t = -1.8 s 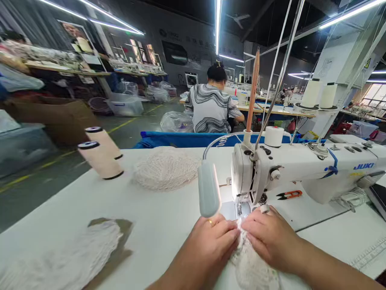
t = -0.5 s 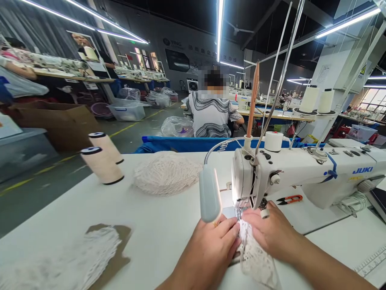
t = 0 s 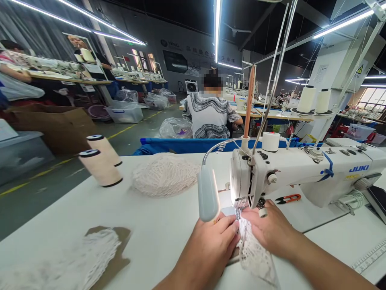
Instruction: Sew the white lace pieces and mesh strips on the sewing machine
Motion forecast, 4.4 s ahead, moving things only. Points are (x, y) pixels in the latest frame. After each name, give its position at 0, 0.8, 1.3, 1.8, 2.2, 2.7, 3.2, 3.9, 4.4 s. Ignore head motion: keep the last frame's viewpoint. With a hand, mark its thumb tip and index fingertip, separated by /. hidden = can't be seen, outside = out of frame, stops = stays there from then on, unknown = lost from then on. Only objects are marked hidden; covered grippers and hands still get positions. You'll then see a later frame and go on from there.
white lace piece: (253, 250) (248, 233) (244, 227) (244, 224) (243, 222) (243, 224) (239, 222) (231, 222) (230, 222)
left hand: (234, 230)/(239, 233) (234, 226)/(236, 232) (235, 241)/(238, 255) (229, 237)/(243, 238) (230, 237)/(242, 242) (231, 226)/(239, 232) (233, 223)/(227, 219) (231, 248)/(235, 255) (232, 245)/(241, 249)
right hand: (253, 223)/(243, 220) (252, 220)/(247, 225) (246, 256)/(251, 254) (244, 246)/(249, 247) (248, 240)/(251, 244) (246, 232)/(244, 228) (248, 229)/(242, 221) (252, 241)/(244, 243) (252, 239)/(246, 241)

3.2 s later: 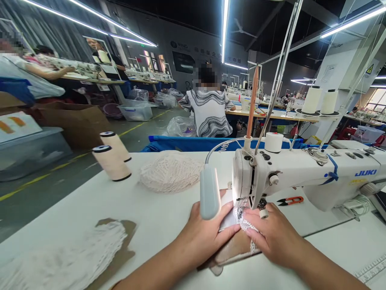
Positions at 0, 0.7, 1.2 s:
white lace piece: (240, 222) (232, 221) (231, 221)
left hand: (234, 222)/(228, 218) (231, 247)/(235, 255) (232, 244)/(241, 248)
right hand: (249, 229)/(243, 221) (252, 242)/(244, 243) (253, 240)/(246, 241)

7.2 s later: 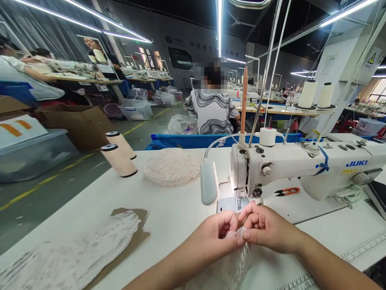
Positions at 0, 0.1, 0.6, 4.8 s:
white lace piece: (235, 254) (237, 253) (236, 257) (231, 242)
left hand: (250, 240)/(227, 238) (248, 239)/(226, 237) (238, 232)/(236, 245) (245, 244)/(239, 240)
right hand: (237, 244)/(240, 224) (239, 248)/(240, 228) (239, 241)/(241, 231) (241, 233)/(242, 240)

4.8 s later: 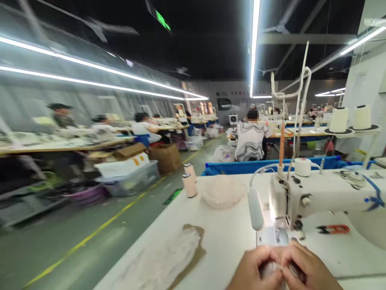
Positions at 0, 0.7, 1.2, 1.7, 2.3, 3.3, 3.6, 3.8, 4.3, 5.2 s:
white lace piece: (274, 274) outside outside (290, 283) (289, 276) (282, 256) (278, 236) (278, 235) (279, 240) (279, 240)
left hand: (291, 279)/(283, 274) (280, 254)/(275, 272) (276, 252)/(283, 266) (275, 251)/(282, 256) (274, 247)/(280, 251) (269, 282)/(277, 281) (267, 241)/(270, 244) (271, 249)/(270, 247) (280, 251)/(277, 261) (269, 252)/(282, 265)
right hand: (284, 266)/(286, 275) (287, 258)/(288, 261) (290, 251)/(285, 248) (292, 253)/(285, 256) (292, 247)/(286, 247) (292, 285)/(291, 273) (291, 237)/(291, 246) (289, 233)/(294, 247) (290, 236)/(295, 250) (290, 252)/(296, 265)

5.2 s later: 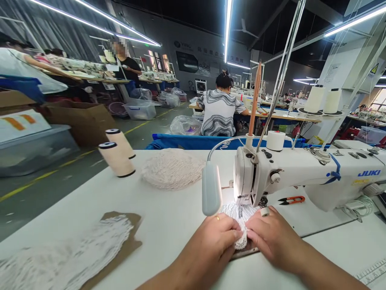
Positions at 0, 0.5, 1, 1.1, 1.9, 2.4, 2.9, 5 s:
white lace piece: (240, 221) (240, 216) (240, 219) (240, 217) (237, 213) (236, 211) (237, 228) (243, 225)
left hand: (228, 235)/(240, 245) (243, 220)/(235, 240) (232, 243)/(241, 256) (233, 239)/(241, 250) (228, 235)/(241, 238) (234, 222)/(242, 227) (232, 228)/(217, 244) (233, 234)/(242, 242)
right hand: (250, 231)/(255, 241) (250, 224)/(244, 230) (258, 247)/(249, 253) (258, 244)/(247, 249) (257, 234)/(247, 238) (256, 225)/(244, 221) (256, 225)/(244, 224) (258, 235)/(248, 238)

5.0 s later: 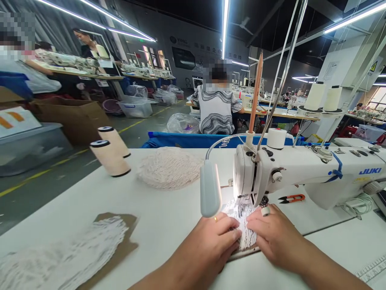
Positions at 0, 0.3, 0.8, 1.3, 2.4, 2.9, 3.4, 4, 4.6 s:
white lace piece: (242, 224) (240, 219) (235, 209) (232, 203) (216, 274) (234, 242) (230, 260) (230, 254) (231, 253)
left hand: (233, 234)/(242, 241) (230, 239)/(237, 254) (228, 231)/(241, 235) (228, 223)/(237, 213) (219, 244)/(218, 245) (239, 262)/(236, 245) (236, 248)/(232, 252) (236, 231)/(226, 248) (237, 230)/(229, 235)
right hand: (259, 234)/(248, 237) (256, 241)/(246, 248) (258, 232)/(244, 233) (259, 225)/(244, 216) (234, 275)/(232, 288) unknown

